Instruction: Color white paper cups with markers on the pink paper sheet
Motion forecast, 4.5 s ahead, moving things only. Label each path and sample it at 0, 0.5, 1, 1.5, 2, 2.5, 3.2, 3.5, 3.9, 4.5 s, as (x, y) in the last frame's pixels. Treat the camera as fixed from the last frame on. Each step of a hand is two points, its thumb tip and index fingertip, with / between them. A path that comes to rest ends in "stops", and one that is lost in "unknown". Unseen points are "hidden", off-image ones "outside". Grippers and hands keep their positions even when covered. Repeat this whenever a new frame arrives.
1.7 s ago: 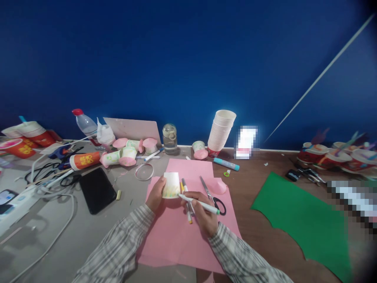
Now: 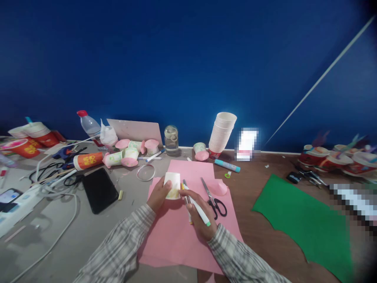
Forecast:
right hand: (189, 203)/(183, 192) (188, 205)/(180, 200) (190, 202)/(184, 198) (193, 202)/(186, 198) (193, 200)/(186, 198) stops

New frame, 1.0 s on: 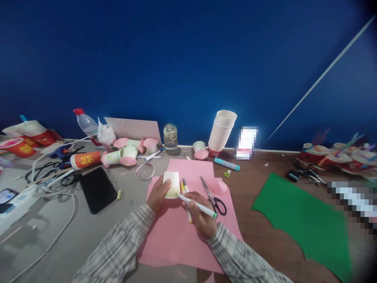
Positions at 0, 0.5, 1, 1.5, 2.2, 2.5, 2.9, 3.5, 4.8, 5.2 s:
white marker with green end: (197, 205) (200, 206) (198, 204) (202, 203) (202, 204) (202, 203) (201, 203) (199, 204) (199, 204) (204, 199)

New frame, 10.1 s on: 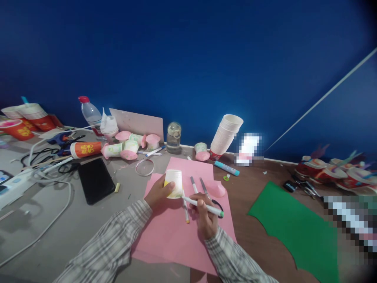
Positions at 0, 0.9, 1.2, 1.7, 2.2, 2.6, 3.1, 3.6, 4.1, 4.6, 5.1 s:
right hand: (201, 199)/(191, 199) (204, 198)/(193, 198) (204, 197)/(193, 198) (201, 199)/(192, 194) (200, 202)/(191, 193) (197, 205)/(188, 199) (200, 200)/(191, 194) (199, 200)/(190, 194) (197, 200)/(189, 194) (197, 200)/(189, 195) (200, 201)/(190, 197)

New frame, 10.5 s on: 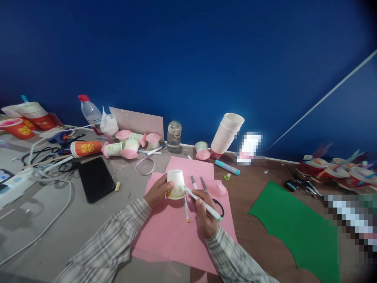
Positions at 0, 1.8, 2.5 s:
white paper cup with yellow-green coloring: (176, 184) (173, 176) (173, 179)
white marker with green end: (203, 204) (193, 195) (198, 198)
left hand: (174, 183)/(178, 175) (170, 177)/(171, 171) (164, 182)/(164, 167)
right hand: (199, 199)/(191, 194) (185, 196)/(188, 182) (191, 199)/(193, 185)

